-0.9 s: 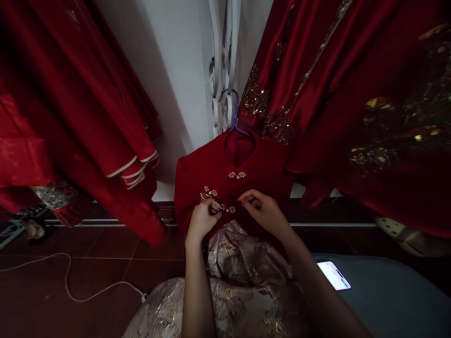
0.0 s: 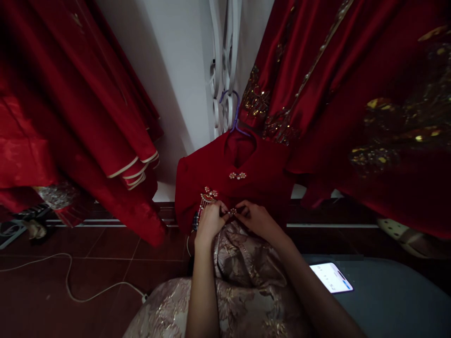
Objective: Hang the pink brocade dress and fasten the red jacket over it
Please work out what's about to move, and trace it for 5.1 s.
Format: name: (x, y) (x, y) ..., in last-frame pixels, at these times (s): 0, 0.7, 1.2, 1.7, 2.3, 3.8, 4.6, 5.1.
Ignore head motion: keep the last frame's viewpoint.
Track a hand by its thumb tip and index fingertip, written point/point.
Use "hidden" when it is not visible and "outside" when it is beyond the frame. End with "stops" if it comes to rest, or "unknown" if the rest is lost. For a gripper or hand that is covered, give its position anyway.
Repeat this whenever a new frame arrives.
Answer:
red jacket with jeweled clasps: (234, 186) (235, 187) (235, 187) (234, 188) (235, 188) (238, 188) (238, 157) (235, 162)
left hand: (228, 216)/(227, 213) (213, 196)/(214, 197) (210, 195)/(214, 192) (213, 195)/(214, 193) (198, 187)/(196, 185) (240, 179)/(236, 179) (193, 154)/(197, 144) (179, 162)/(184, 156)
right hand: (237, 214)/(236, 210) (243, 219)/(246, 218) (243, 227)/(245, 225) (242, 229)/(244, 227) (247, 229)/(249, 227) (249, 204)/(247, 203) (261, 159)/(279, 151) (274, 170)/(288, 163)

